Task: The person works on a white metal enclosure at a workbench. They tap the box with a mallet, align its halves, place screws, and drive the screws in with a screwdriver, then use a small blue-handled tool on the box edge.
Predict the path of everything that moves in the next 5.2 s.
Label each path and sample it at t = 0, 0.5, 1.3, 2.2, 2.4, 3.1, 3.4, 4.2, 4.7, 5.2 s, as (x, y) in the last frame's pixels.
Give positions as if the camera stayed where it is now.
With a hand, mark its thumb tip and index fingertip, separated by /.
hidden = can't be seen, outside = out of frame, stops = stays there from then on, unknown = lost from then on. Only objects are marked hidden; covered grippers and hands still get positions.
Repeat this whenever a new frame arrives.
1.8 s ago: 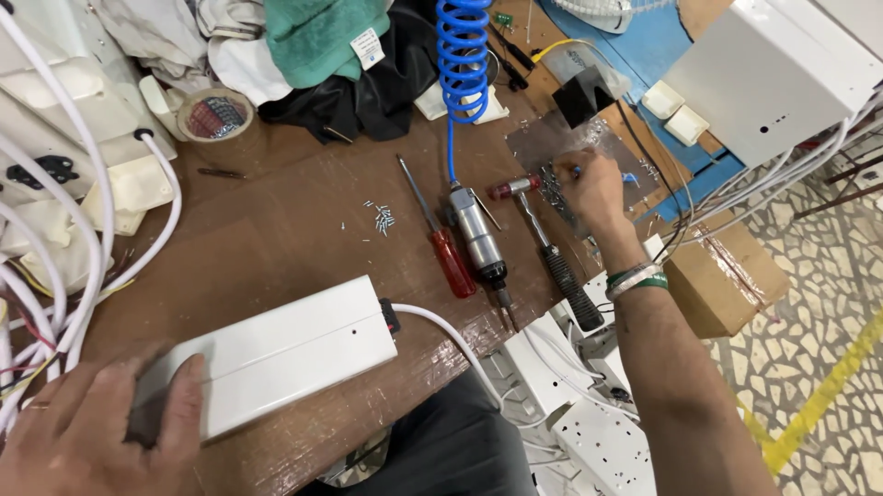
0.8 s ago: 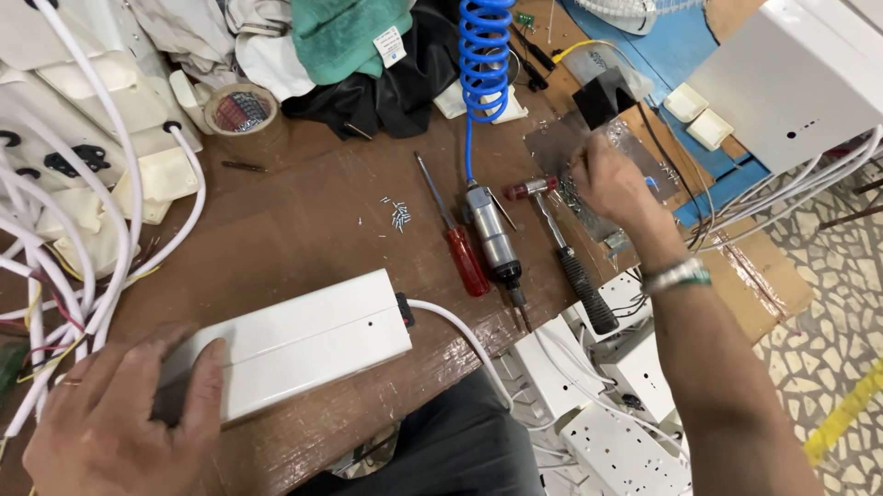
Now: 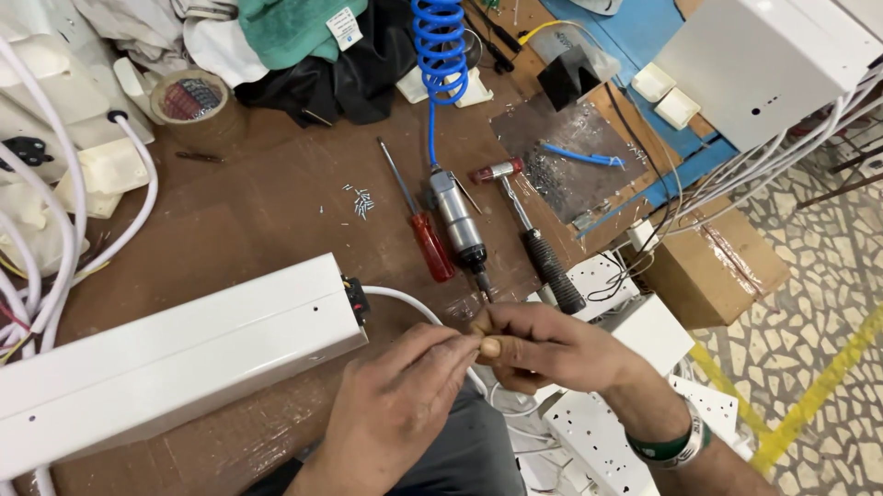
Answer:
small blue-handled tool: (581, 156) (563, 153) (453, 378) (387, 437) (387, 437) (388, 440) (385, 442) (379, 442) (375, 446) (373, 448)
small metal screw: hidden (499, 353) (430, 356) (426, 382) (429, 384) (428, 386) (429, 386) (430, 389) (431, 385) (436, 380)
left hand: (465, 363)/(471, 338) (490, 363)/(486, 356) (418, 368)/(423, 361) (423, 400)/(415, 388) (424, 403)/(415, 390) (425, 404)/(415, 394) (426, 402)/(413, 391) (431, 407)/(410, 392) (427, 405)/(416, 391) (428, 402)/(424, 387)
right hand: (491, 347)/(478, 358) (553, 175)/(554, 164) (498, 374)/(502, 362) (465, 400)/(466, 387) (467, 398)/(467, 386) (473, 394)/(472, 383) stops

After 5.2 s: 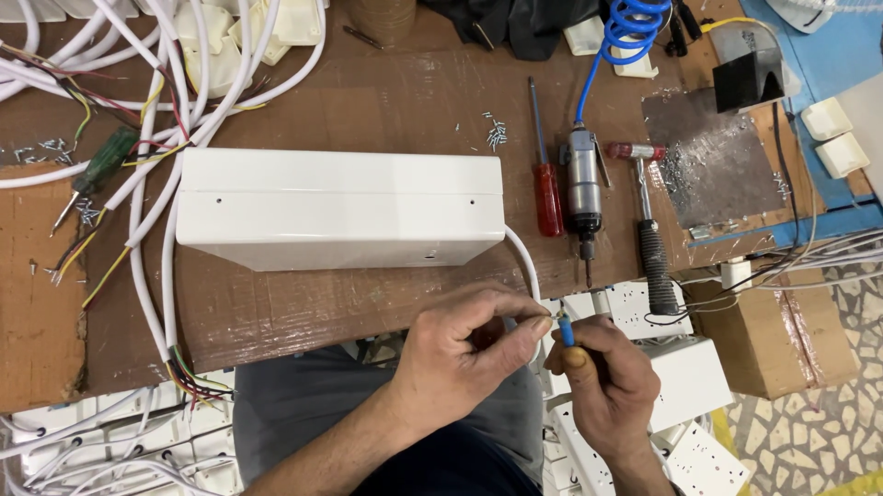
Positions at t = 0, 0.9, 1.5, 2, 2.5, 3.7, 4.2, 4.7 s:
small blue-handled tool: (567, 332) (714, 209) (710, 231) stops
red-handled screwdriver: (542, 161) (542, 161) (542, 161) (542, 161) (542, 161) (542, 161) (541, 153) (780, 154)
small metal screw: (555, 316) hidden hidden hidden hidden (478, 196) (468, 200) hidden
left hand: (540, 332)/(537, 317) (526, 341)/(522, 329) (493, 307)/(489, 291) (459, 213)/(447, 193) (434, 200)/(444, 179) (466, 209)/(461, 203) (462, 210)/(456, 202) (457, 215)/(448, 207)
right hand: (564, 346)/(562, 338) (700, 224)/(709, 216) (642, 220)/(660, 203) (537, 248)/(551, 224) (544, 269)/(555, 246) (559, 250)/(567, 231) (549, 195)/(565, 172) outside

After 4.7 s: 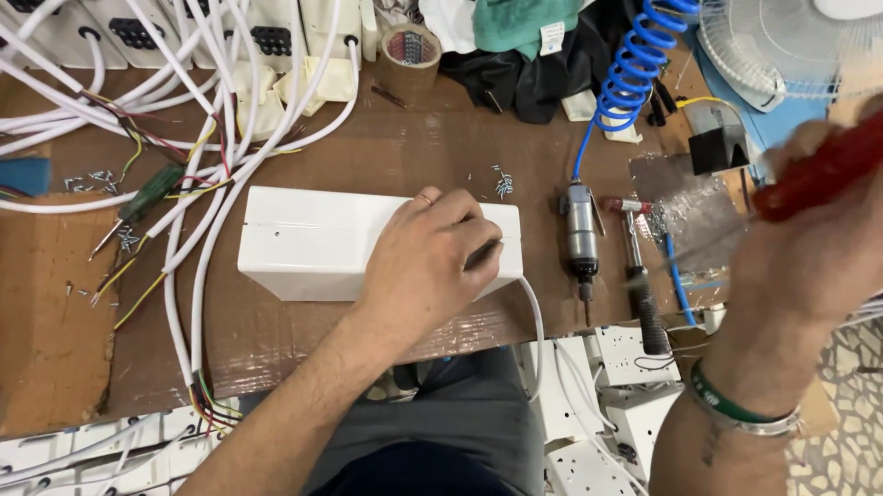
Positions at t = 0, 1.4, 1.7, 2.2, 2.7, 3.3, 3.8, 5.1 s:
red-handled screwdriver: (763, 209) (603, 149) (621, 155) (576, 139) (542, 130) (577, 121) (582, 134) (580, 146)
left hand: (493, 252)/(486, 245) (515, 235)/(512, 219) (514, 236)/(511, 220) (518, 241)/(518, 220) (516, 245)/(511, 227) (521, 300)/(485, 221) (518, 240)/(514, 224) (505, 244)/(511, 233)
right hand: (877, 138)/(871, 133) (803, 94)/(684, 46) outside/(774, 69) outside/(658, 6) outside/(562, 47) outside/(610, 119) (742, 9)/(617, 45) outside/(678, 25)

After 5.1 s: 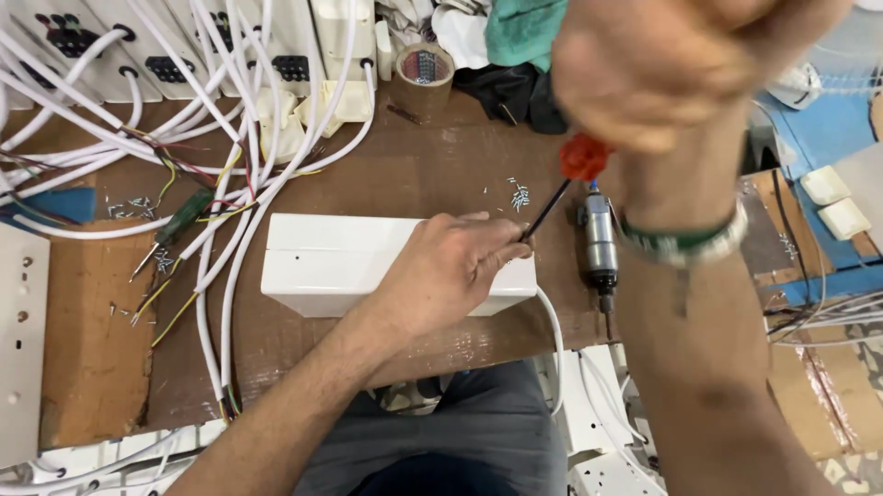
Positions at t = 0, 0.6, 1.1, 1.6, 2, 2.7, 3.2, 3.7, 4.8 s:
red-handled screwdriver: (584, 158) (586, 160) (570, 148) (581, 149) (548, 131) (559, 116) (577, 117) (578, 165) (528, 168)
left hand: (516, 254)/(521, 243) (510, 256)/(516, 243) (509, 249)/(514, 236) (512, 249)/(516, 241) (510, 252)/(516, 241) (514, 247)/(517, 240) (514, 251)/(515, 237) (506, 249)/(512, 199) (503, 242)/(501, 215)
right hand: outside/(676, 38) outside/(679, 67) outside/(624, 33) outside/(678, 35) outside/(605, 22) outside/(628, 32) outside/(579, 64) (553, 149)/(560, 153) (513, 171)/(529, 173)

